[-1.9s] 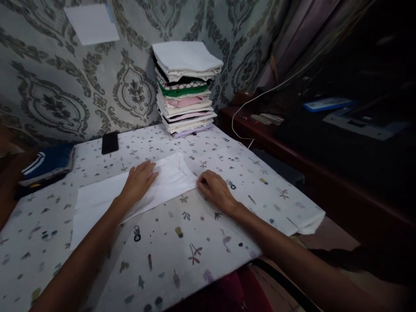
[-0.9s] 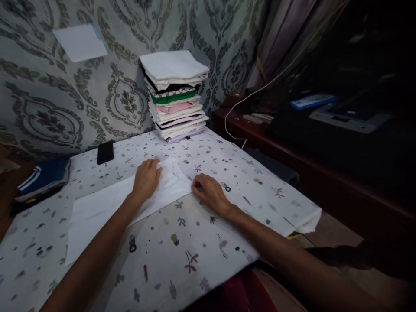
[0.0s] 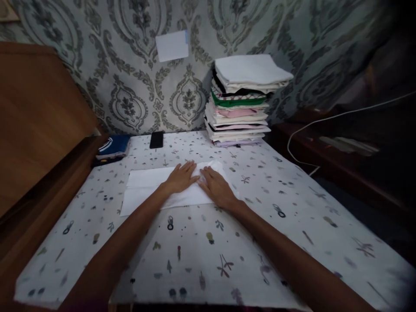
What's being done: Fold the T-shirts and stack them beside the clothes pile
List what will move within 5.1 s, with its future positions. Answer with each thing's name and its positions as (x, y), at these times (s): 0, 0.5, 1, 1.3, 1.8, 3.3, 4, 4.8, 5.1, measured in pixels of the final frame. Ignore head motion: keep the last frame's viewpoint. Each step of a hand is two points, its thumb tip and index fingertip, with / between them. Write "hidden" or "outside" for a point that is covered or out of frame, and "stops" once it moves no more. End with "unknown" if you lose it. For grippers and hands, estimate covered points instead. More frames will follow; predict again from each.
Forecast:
white T-shirt: (174, 188) (174, 188) (176, 186) (179, 185) (194, 184) stops
left hand: (198, 177)/(197, 166) (132, 169)/(132, 168) (134, 174)/(131, 171) (138, 167)/(139, 161) (178, 164)/(173, 166) (167, 165)/(171, 165) (169, 175)/(172, 175) (171, 169)/(173, 170) (170, 170)/(173, 169)
right hand: (198, 181)/(199, 170) (155, 211)/(155, 207) (129, 210)/(126, 210) (138, 201)/(135, 202) (174, 202)/(176, 199) (184, 185)/(181, 182) (180, 177)/(177, 179) stops

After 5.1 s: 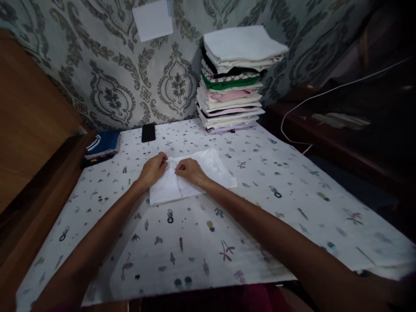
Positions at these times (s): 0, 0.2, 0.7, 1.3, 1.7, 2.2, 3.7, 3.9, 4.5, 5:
white T-shirt: (190, 177) (191, 176) (191, 177) (191, 176) (191, 176) (190, 176) (214, 166) stops
left hand: (166, 164)/(168, 161) (166, 171)/(170, 169) (168, 174)/(171, 169) (161, 173)/(164, 168) (166, 194)/(167, 180) (158, 185)/(157, 173) (218, 172)/(212, 155) (219, 191)/(219, 166) (212, 189)/(216, 171) (215, 186)/(221, 181)
right hand: (179, 171)/(176, 172) (178, 171)/(176, 172) (179, 173)/(177, 175) (171, 157)/(168, 157) (170, 158)/(170, 160) (162, 168)/(161, 159) (230, 147)/(202, 150) (229, 147)/(200, 151) (217, 153)/(217, 144) (220, 155)/(219, 143)

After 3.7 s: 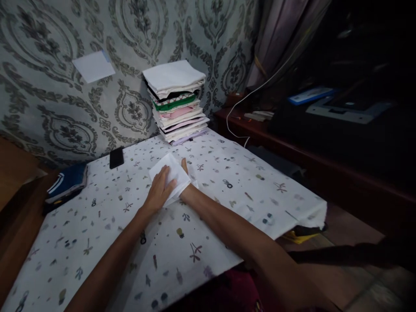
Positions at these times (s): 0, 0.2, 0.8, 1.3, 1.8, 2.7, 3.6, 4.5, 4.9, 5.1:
left hand: (175, 181)/(170, 168) (181, 198)/(176, 176) (176, 197)/(177, 181) (177, 195)/(183, 188) (189, 209)/(186, 190) (155, 168)/(156, 167) (165, 166)/(165, 166) stops
right hand: (183, 158)/(162, 165) (181, 157)/(160, 167) (175, 165)/(175, 156) (179, 165)/(178, 155) (168, 170)/(165, 164) (155, 184)/(159, 171) (179, 166)/(175, 159) (181, 164)/(179, 157) stops

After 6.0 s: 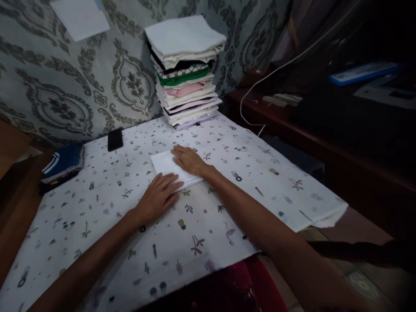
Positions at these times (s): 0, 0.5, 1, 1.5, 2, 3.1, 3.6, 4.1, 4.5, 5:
white T-shirt: (176, 170) (176, 170) (176, 170) (177, 172) (176, 170) (215, 127) stops
blue and white spider T-shirt: (63, 160) (63, 160) (63, 160) (63, 160) (63, 160) (63, 160) (63, 160) (63, 159) (45, 147) (134, 175)
left hand: (178, 194)/(182, 184) (177, 174)/(168, 161) (176, 188)/(160, 160) (160, 175)/(153, 172) (156, 166)/(157, 166) (199, 129)/(195, 122) (153, 147)/(154, 142) (61, 171)/(63, 170) (50, 144)/(63, 143) (131, 194)/(145, 194)
right hand: (173, 158)/(170, 152) (167, 157)/(163, 153) (163, 161)/(164, 151) (167, 157)/(169, 152) (184, 154)/(186, 151) (234, 124)/(229, 120) unknown

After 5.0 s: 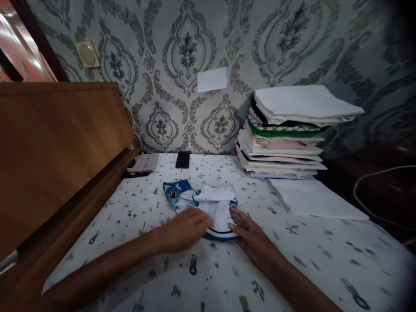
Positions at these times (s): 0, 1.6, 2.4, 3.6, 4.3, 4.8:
blue and white spider T-shirt: (205, 206) (216, 166) (204, 215) (212, 275) (208, 270) (205, 237)
right hand: (226, 221)/(226, 208) (290, 148)/(298, 149) (253, 241)/(266, 255) unknown

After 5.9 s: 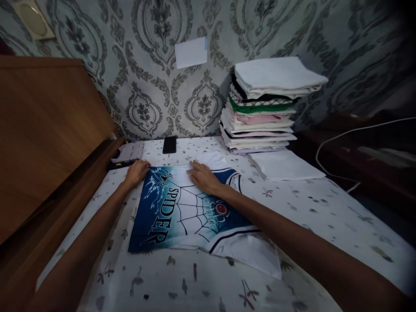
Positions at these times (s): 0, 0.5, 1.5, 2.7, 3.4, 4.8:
left hand: (148, 168)/(150, 167) (149, 168)/(150, 170) (159, 173)/(161, 172) (135, 232)/(140, 232) (155, 184)/(158, 178) (147, 246)/(151, 245)
right hand: (191, 177)/(187, 173) (187, 174)/(184, 168) (158, 171)/(155, 170) (194, 246)/(200, 246) (168, 261)/(162, 266) (217, 241)/(214, 226)

